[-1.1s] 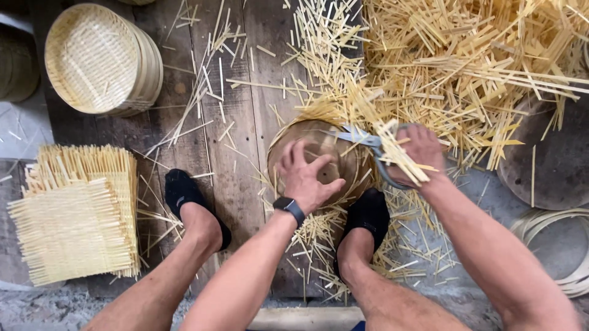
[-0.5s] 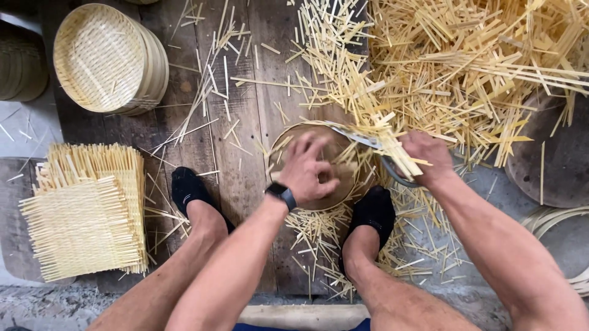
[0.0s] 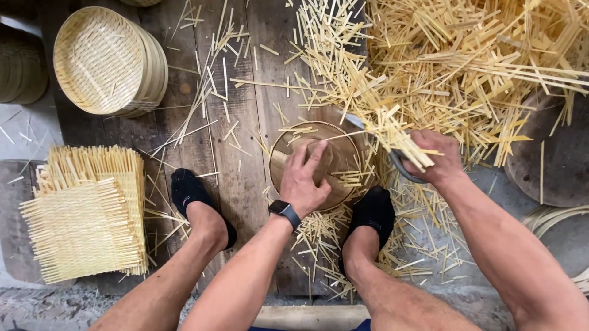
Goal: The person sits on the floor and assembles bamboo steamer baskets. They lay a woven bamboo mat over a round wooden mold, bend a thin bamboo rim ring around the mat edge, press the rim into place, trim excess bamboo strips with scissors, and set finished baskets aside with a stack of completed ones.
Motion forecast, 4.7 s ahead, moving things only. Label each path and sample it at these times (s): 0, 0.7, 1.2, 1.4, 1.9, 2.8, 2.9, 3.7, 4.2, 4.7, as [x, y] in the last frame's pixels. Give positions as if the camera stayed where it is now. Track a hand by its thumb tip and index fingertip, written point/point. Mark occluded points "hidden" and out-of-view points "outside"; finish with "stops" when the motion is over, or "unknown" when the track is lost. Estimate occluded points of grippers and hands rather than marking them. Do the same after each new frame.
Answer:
gray metal scissors: [387, 143] [364, 143] [437, 119] [436, 110] stops
round wooden mold with handle: [316, 165] [314, 171] [318, 172] [318, 172] [318, 172] [314, 137] [317, 154] [344, 177] [401, 189] [353, 193]
round woven bamboo basket: [316, 165] [315, 171] [316, 171] [320, 174] [319, 171] [316, 136] [318, 153] [305, 159] [268, 1] hidden
left hand: [323, 181]/[325, 139] [317, 190]/[335, 154] [305, 137]/[301, 123] [323, 131]/[317, 127] [280, 135]/[277, 142] [295, 173]/[297, 168] [291, 182]/[293, 179] [283, 154]/[276, 132] [235, 33]/[239, 34] [340, 171]/[347, 187]
right hand: [395, 154]/[413, 147] [380, 159]/[393, 139] [418, 155]/[453, 139] [364, 169]/[369, 163] [362, 174]/[367, 180] [351, 163]/[350, 171] [355, 173]/[363, 176] [369, 194]/[366, 155] [431, 206]/[426, 159] [377, 197]/[371, 154]

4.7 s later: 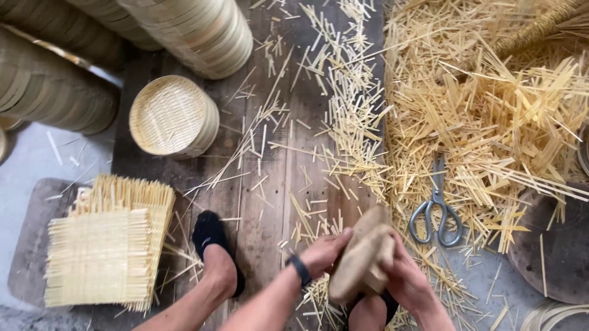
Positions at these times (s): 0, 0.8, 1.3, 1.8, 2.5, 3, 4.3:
round wooden mold with handle: [362, 256] [323, 213] [319, 206] [319, 206] hidden hidden hidden
square woven bamboo mat: [98, 257] [102, 245] [17, 231] [140, 181] [321, 212] [325, 208] [315, 221]
thin bamboo rim ring: hidden hidden hidden hidden hidden outside [361, 292]
left hand: [350, 234]/[354, 250] [162, 235]/[146, 234] [180, 218]/[174, 206] [262, 234]/[268, 224] [282, 218]/[276, 210] [290, 217]/[280, 206] [301, 194]/[307, 208]
right hand: [386, 262]/[381, 222] [370, 228]/[361, 226] [382, 227]/[373, 224] [401, 213]/[381, 209] [364, 226]/[367, 218] [542, 329]/outside [447, 204]/[423, 219]

